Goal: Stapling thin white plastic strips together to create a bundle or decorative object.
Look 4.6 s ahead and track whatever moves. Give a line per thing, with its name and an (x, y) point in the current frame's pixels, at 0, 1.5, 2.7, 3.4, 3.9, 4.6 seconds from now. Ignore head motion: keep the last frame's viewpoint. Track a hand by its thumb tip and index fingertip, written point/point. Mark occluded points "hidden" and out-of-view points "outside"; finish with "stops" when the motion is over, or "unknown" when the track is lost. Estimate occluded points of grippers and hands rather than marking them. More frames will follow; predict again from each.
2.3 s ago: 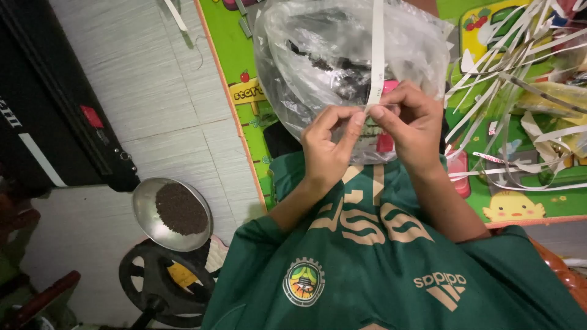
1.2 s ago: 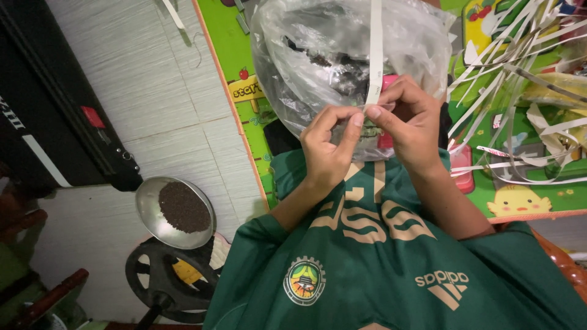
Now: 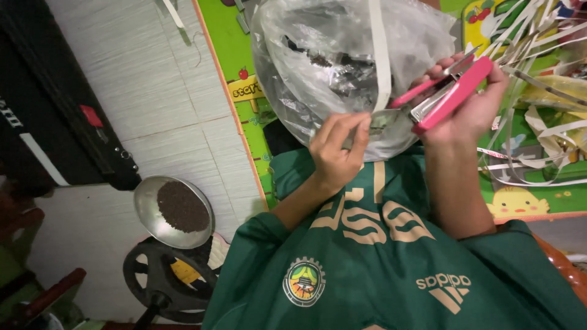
pink stapler: (445, 94) (434, 91) (412, 98) (378, 137) stops
long white strip with packets attached: (382, 69) (412, 62) (333, 51) (348, 54) (347, 55) (321, 58)
left hand: (365, 123)/(365, 114) (408, 131)/(376, 90) (344, 100)/(340, 96) (351, 108)/(348, 117) (344, 111)/(341, 115) (322, 104)/(317, 95)
right hand: (491, 65)/(466, 56) (482, 59)/(450, 67) (440, 60)/(430, 57) (358, 110)/(360, 105) (343, 133)/(351, 124) (371, 60)/(372, 56)

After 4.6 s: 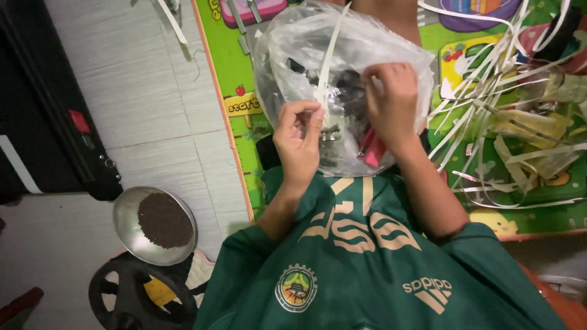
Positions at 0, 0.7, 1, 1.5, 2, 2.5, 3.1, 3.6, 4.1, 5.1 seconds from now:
pink stapler: (374, 142) (374, 142) (374, 142) (374, 142) (374, 142) (374, 142) (374, 142) (384, 123) (385, 136) (433, 106)
long white strip with packets attached: (325, 73) (342, 67) (370, 71) (369, 75) (371, 77) (372, 76) (380, 77) (367, 71) (364, 68) (379, 71)
small clear packet of dark granules: (365, 84) (384, 111) (371, 119) (367, 127) (368, 132) (368, 131) (371, 129) (367, 119) (367, 117) (382, 123)
left hand: (323, 114)/(319, 106) (333, 104)/(340, 97) (351, 113)/(363, 106) (361, 122)/(362, 105) (366, 123)/(366, 111) (367, 120)/(366, 112) (367, 122)/(367, 117) (357, 113)/(356, 113) (356, 111)/(355, 111) (365, 127)/(368, 119)
right hand: (366, 80)/(367, 77) (387, 101)/(394, 92) (374, 113)/(384, 105) (372, 117)/(376, 110) (369, 121)/(374, 116) (373, 116)/(378, 112) (372, 114)/(378, 114) (370, 108)/(402, 85) (396, 111)/(394, 109) (482, 86)/(452, 84)

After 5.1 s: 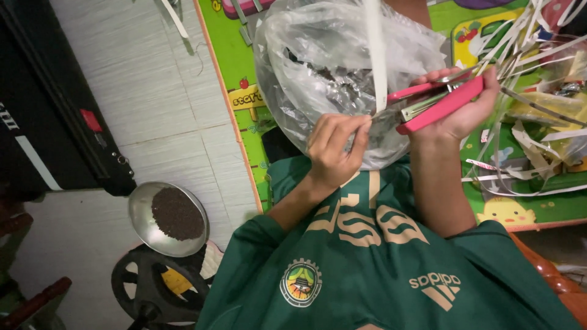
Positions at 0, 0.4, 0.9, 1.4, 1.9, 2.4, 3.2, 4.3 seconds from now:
pink stapler: (437, 101) (424, 105) (422, 104) (422, 102) (423, 101) (423, 100) (428, 98) (382, 137)
long white strip with packets attached: (378, 64) (384, 65) (401, 65) (413, 65) (411, 67) (415, 67) (397, 57) (298, 55)
left hand: (365, 124)/(367, 116) (371, 122)/(373, 115) (373, 122)/(374, 115) (374, 122)/(366, 117) (376, 124)/(371, 117) (401, 128)/(383, 99) (393, 133)/(374, 89) (314, 98)/(297, 77)
right hand: (495, 73)/(461, 72) (477, 74)/(450, 75) (471, 74)/(446, 82) (473, 72)/(446, 79) (471, 70)/(442, 80) (467, 70)/(441, 79) (482, 70)/(449, 74) (377, 76)/(378, 74)

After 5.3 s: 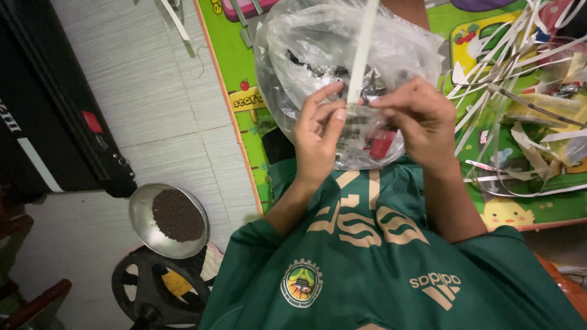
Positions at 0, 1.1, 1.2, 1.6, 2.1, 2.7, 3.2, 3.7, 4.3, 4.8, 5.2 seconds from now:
pink stapler: (382, 138) (382, 138) (382, 138) (382, 138) (388, 124) (404, 122) (447, 94) (427, 100) stops
long white strip with packets attached: (360, 60) (379, 65) (380, 65) (380, 65) (375, 61) (374, 60) (395, 61) (419, 68) (431, 80) (428, 75) (428, 77)
small clear packet of dark granules: (365, 114) (369, 125) (370, 125) (372, 127) (369, 120) (367, 120) (375, 120) (380, 119) hidden hidden hidden
left hand: (346, 112)/(342, 85) (362, 116)/(364, 100) (362, 118)/(364, 102) (365, 119)/(366, 106) (357, 112)/(360, 101) (356, 111)/(359, 102) (363, 120)/(362, 108) (369, 121)/(370, 107) (375, 120)/(367, 114) stops
right hand: (382, 108)/(379, 100) (372, 112)/(375, 110) (374, 112)/(376, 109) (374, 113)/(378, 111) (402, 87)/(408, 98) (425, 88)/(420, 90) (508, 68)/(479, 65) (472, 70)/(449, 72) (474, 75)/(442, 74) (475, 76)/(450, 73) (477, 74)/(450, 73)

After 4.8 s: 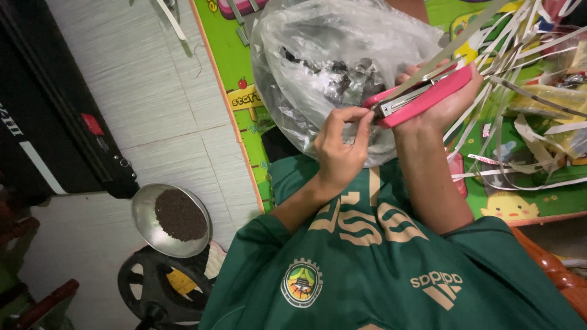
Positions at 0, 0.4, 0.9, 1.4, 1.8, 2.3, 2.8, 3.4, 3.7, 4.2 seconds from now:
pink stapler: (423, 95) (424, 94) (425, 94) (427, 92) (429, 91) (427, 91) (425, 91) (377, 132) stops
long white strip with packets attached: (424, 70) (424, 71) (424, 69) (425, 70) (431, 71) (427, 81) (319, 53) (302, 47) (305, 47) (313, 45)
small clear packet of dark granules: hidden hidden hidden hidden hidden hidden hidden hidden (368, 68) (376, 84)
left hand: (370, 117)/(362, 111) (371, 115)/(364, 108) (372, 115)/(364, 109) (373, 113)/(366, 106) (408, 134)/(375, 83) (398, 122)/(381, 96) (330, 100)/(313, 80) (319, 97)/(315, 86) (320, 98)/(320, 83) (324, 99)/(325, 81)
right hand: (474, 69)/(447, 66) (475, 67)/(448, 66) (476, 67)/(448, 70) (478, 65)/(451, 67) (481, 62)/(450, 56) (479, 58)/(446, 68) (470, 60)/(460, 54) (359, 78)/(366, 60) (370, 63)/(372, 56) (389, 78)/(386, 70)

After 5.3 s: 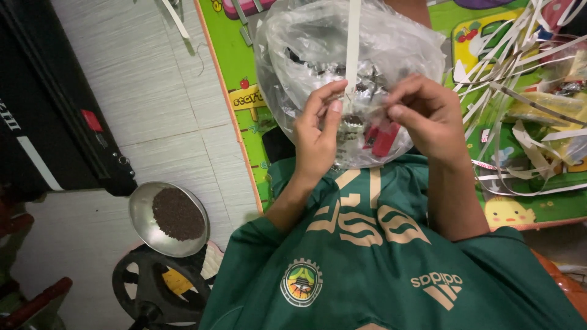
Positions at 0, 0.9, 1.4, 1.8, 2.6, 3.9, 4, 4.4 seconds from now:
pink stapler: (383, 133) (383, 133) (383, 133) (383, 133) (390, 122) (433, 98) stops
long white strip with packets attached: (352, 55) (381, 61) (380, 63) (382, 66) (378, 61) (426, 66) (429, 68) (442, 79)
small clear packet of dark granules: (377, 112) (369, 119) (368, 121) (370, 120) (369, 113) (381, 120) hidden hidden
left hand: (337, 101)/(344, 81) (360, 112)/(362, 95) (362, 112)/(362, 100) (361, 111)/(362, 102) (356, 107)/(359, 109) (370, 118)/(369, 112) (373, 117)/(372, 113) (374, 119)/(374, 113)
right hand: (390, 111)/(390, 100) (369, 103)/(377, 99) (369, 102)/(374, 101) (372, 103)/(377, 103) (385, 91)/(413, 85) (488, 62)/(457, 64) (485, 64)/(454, 67) (488, 68)/(456, 67)

